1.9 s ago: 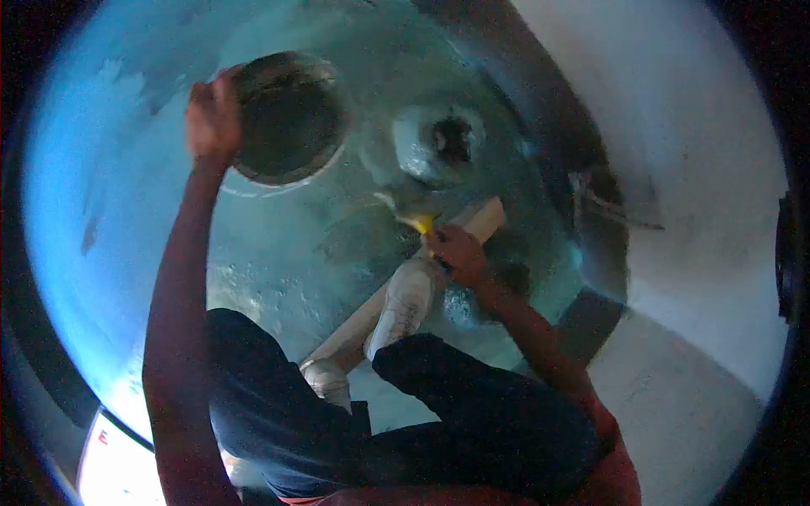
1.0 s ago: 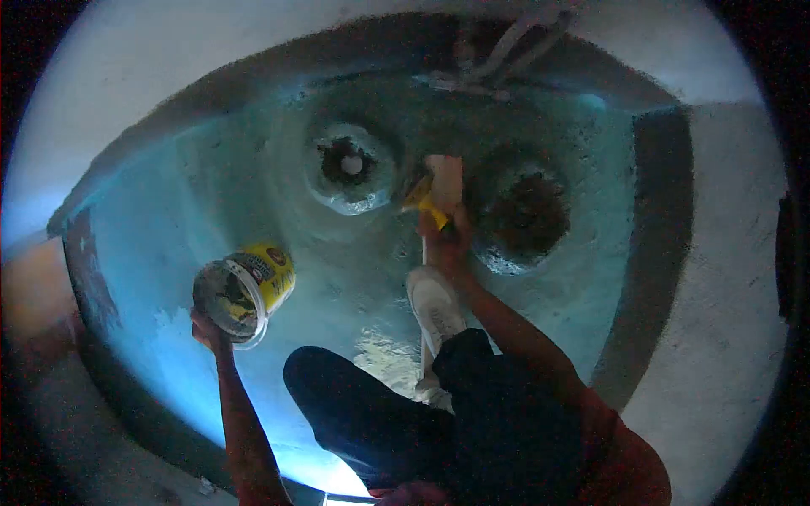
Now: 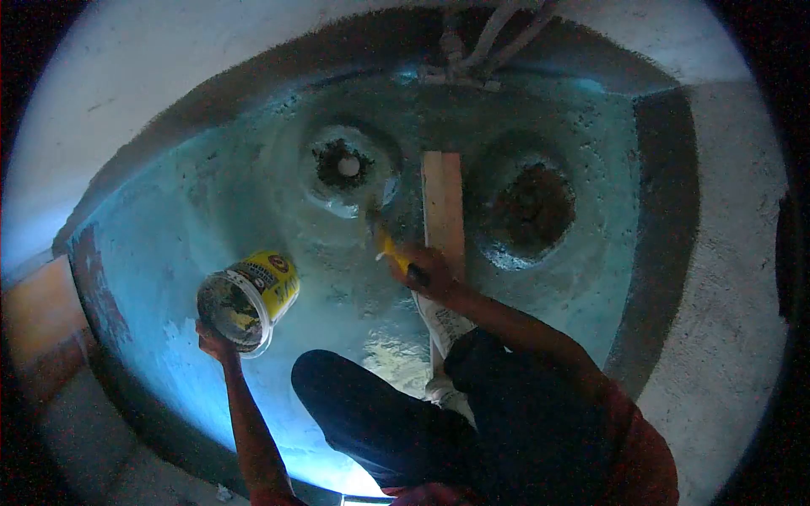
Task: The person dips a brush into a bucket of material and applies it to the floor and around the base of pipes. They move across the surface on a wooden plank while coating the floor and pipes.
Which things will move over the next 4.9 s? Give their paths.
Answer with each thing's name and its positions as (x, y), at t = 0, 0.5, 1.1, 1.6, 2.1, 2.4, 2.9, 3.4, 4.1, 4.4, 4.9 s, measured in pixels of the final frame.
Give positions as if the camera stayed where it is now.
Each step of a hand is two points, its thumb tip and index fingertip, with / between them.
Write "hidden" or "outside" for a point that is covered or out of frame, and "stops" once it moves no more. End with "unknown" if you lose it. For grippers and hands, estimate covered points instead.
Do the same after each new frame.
yellow-handled paint brush: (389, 247) (405, 207) (425, 161) (413, 147) (399, 132) (390, 123) (411, 133) (406, 120) (410, 150) (340, 104) (392, 142)
right hand: (392, 272)/(395, 254) (405, 270)/(411, 256) (426, 170)/(439, 155) (383, 265)/(391, 249) (430, 178)/(440, 166) (390, 125)/(396, 115) (416, 140)/(418, 128) (400, 120)/(411, 111) (411, 138)/(416, 139) (329, 106)/(332, 96) (394, 151)/(393, 139)

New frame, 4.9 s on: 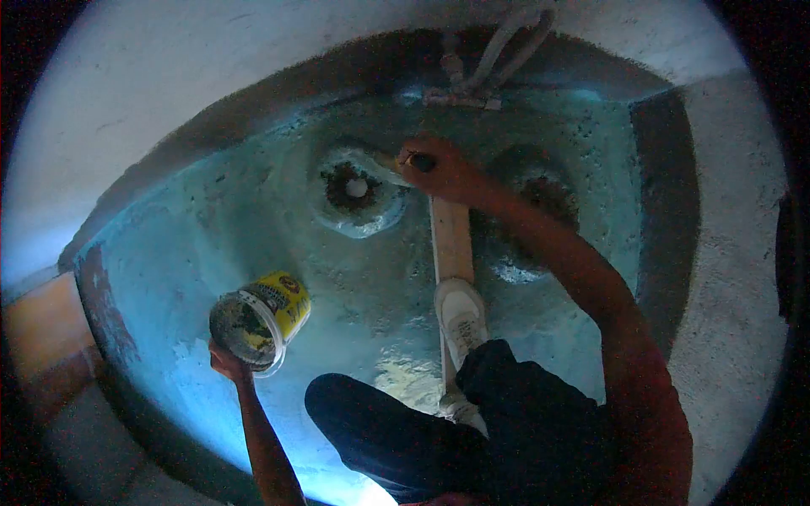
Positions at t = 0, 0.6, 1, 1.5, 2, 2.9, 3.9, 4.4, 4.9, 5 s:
yellow-handled paint brush: (401, 163) (404, 141) (361, 131) hidden hidden (423, 156) (404, 149) (410, 244) (416, 152) (418, 167)
right hand: (404, 171)/(402, 160) (393, 140)/(406, 141) (359, 127)/(362, 120) (438, 185)/(442, 176) (428, 180)/(432, 179) (422, 163)/(426, 156) (414, 154)/(416, 142) (423, 261)/(426, 250) (428, 169)/(432, 155) (429, 179)/(435, 166)

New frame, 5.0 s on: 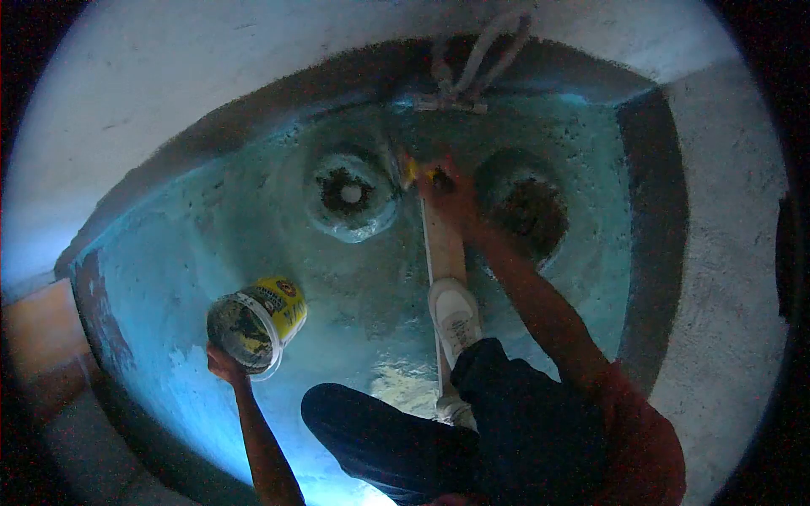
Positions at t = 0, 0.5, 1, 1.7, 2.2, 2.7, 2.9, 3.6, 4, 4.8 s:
yellow-handled paint brush: (410, 170) (393, 264) (411, 199) (362, 125) (325, 131) (289, 139) (291, 144) (325, 120) (363, 126) (369, 133)
right hand: (420, 181)/(426, 168) (402, 283)/(407, 275) (417, 198)/(425, 191) (351, 128)/(368, 118) (274, 141)/(281, 128) (281, 147)/(288, 133) (280, 151)/(288, 134) (312, 119)/(329, 90) (353, 117)/(379, 104) (358, 128)/(378, 120)

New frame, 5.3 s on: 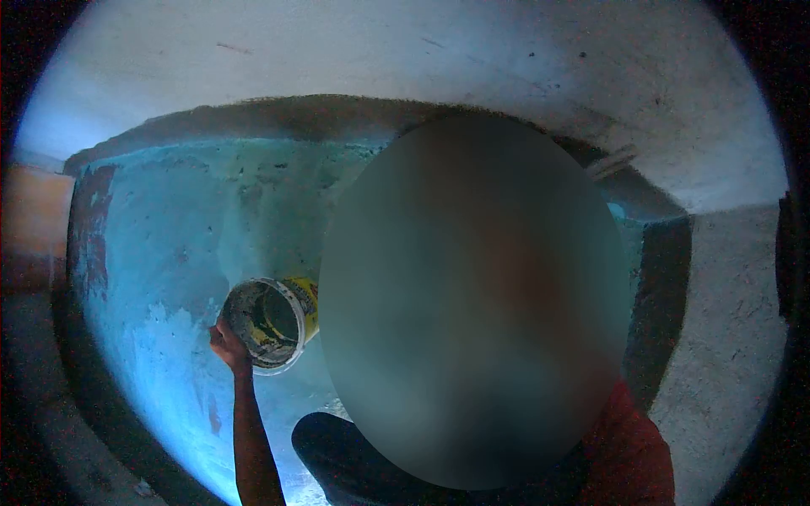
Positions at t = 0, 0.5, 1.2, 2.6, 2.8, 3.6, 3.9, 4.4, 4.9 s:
yellow-handled paint brush: (459, 184) (453, 183) (381, 177) (413, 182) (380, 208) (396, 167) (354, 231) (376, 174) (342, 243)
right hand: (413, 162)/(427, 154) (452, 176)/(468, 170) (372, 174)/(383, 152) (413, 185)/(416, 178) (386, 202)/(388, 197) (390, 173)/(399, 158) (355, 229)/(353, 220) (375, 169)/(381, 162) (345, 243)/(341, 232)

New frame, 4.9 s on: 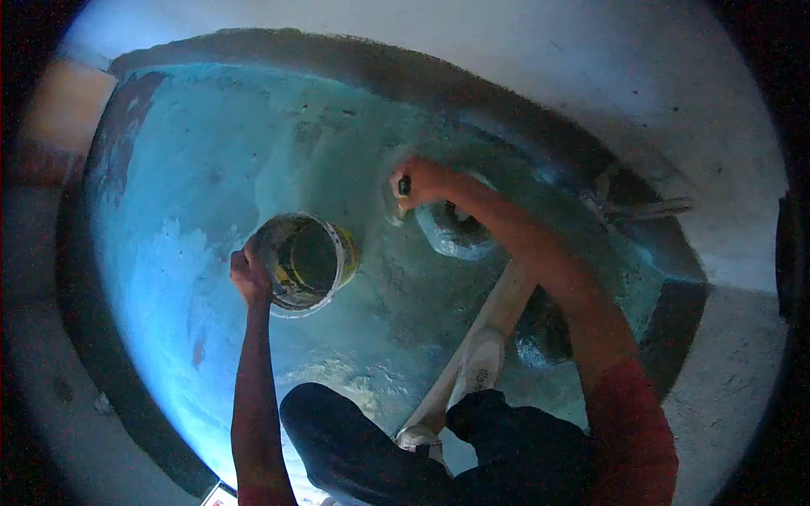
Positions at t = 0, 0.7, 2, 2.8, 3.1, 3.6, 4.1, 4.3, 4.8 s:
yellow-handled paint brush: (400, 202) (436, 188) (526, 168) (487, 170) (511, 187) (444, 178) (451, 200) (484, 162) (447, 221)
right hand: (404, 204)/(402, 192) (440, 193)/(440, 182) (525, 164)/(542, 156) (496, 175)/(497, 165) (521, 190)/(522, 187) (448, 177)/(453, 166) (460, 208)/(458, 195) (493, 162)/(497, 154) (463, 238)/(454, 226)

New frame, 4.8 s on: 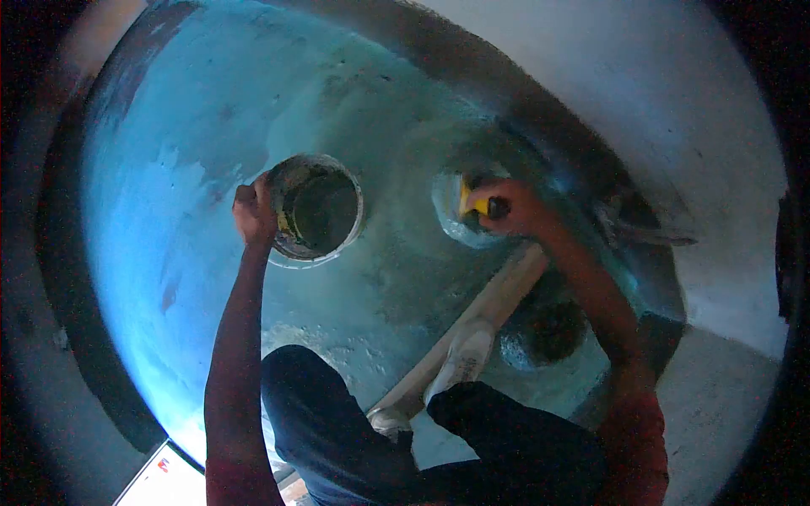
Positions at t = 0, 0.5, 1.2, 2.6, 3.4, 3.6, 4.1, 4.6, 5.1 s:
yellow-handled paint brush: (472, 200) (464, 158) (464, 234) (453, 247) (427, 253) (481, 268) hidden hidden hidden
yellow plastic bucket: (314, 210) (314, 209) (315, 208) (315, 209) (312, 211) (313, 214) (303, 209) (299, 208) (292, 204)
right hand: (483, 219)/(478, 205) (466, 160)/(466, 148) (472, 247)/(459, 241) (470, 282)/(456, 271) (440, 295)/(430, 283) (489, 305)/(482, 293) (486, 322)/(494, 306) (534, 259)/(545, 255) (521, 289)/(531, 283)

